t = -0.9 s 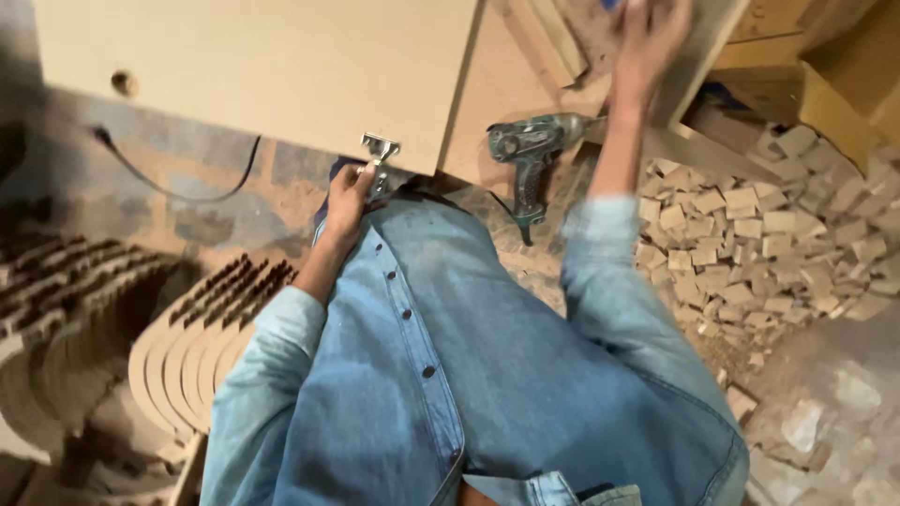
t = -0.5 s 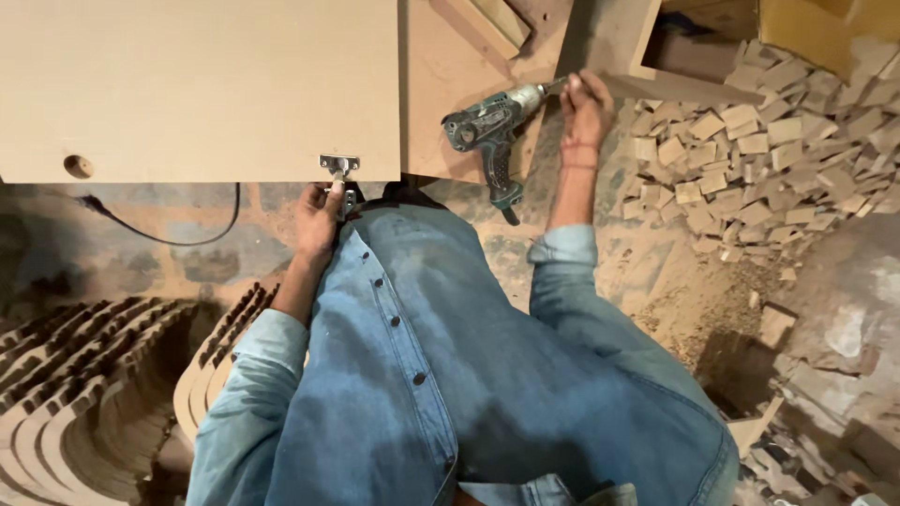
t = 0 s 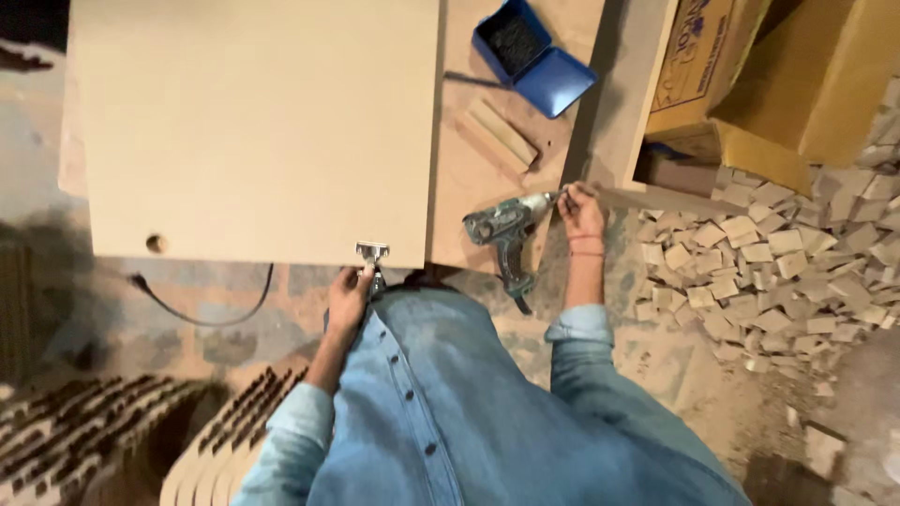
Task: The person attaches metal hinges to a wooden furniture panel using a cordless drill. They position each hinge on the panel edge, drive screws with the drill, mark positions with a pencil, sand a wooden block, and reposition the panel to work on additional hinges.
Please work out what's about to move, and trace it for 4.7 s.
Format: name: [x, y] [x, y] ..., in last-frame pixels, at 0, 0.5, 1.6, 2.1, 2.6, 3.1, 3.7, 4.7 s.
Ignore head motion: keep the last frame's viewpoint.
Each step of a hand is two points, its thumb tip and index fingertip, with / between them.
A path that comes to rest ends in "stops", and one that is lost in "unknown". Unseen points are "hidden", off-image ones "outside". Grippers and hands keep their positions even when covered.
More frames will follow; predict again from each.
metal cabinet hinge: [371, 257] [376, 262] [386, 265] [379, 258] [374, 253] [377, 252] [384, 254] [393, 256]
left hand: [373, 263]/[373, 262] [375, 269]/[369, 261] [383, 277]/[376, 270] [376, 269]/[370, 261] [375, 262]/[367, 252] [377, 262]/[365, 244] [382, 262]/[383, 264] [392, 265]/[389, 272]
right hand: [568, 174]/[575, 169] [575, 179]/[578, 174] [581, 180]/[575, 182] [575, 174]/[569, 179] [576, 169]/[567, 176] [579, 166]/[569, 172] [588, 183]/[575, 191] [509, 247]/[550, 218]

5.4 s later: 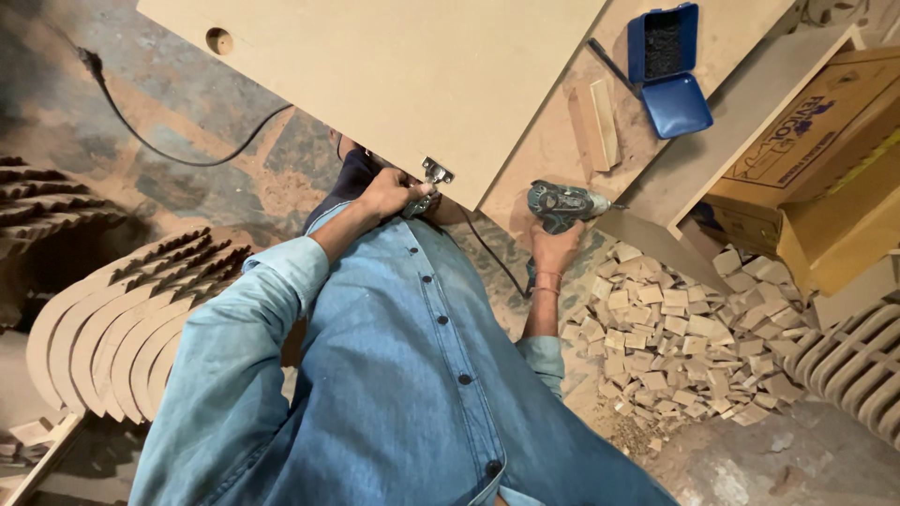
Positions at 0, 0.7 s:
small black screw: [622, 207] [632, 225]

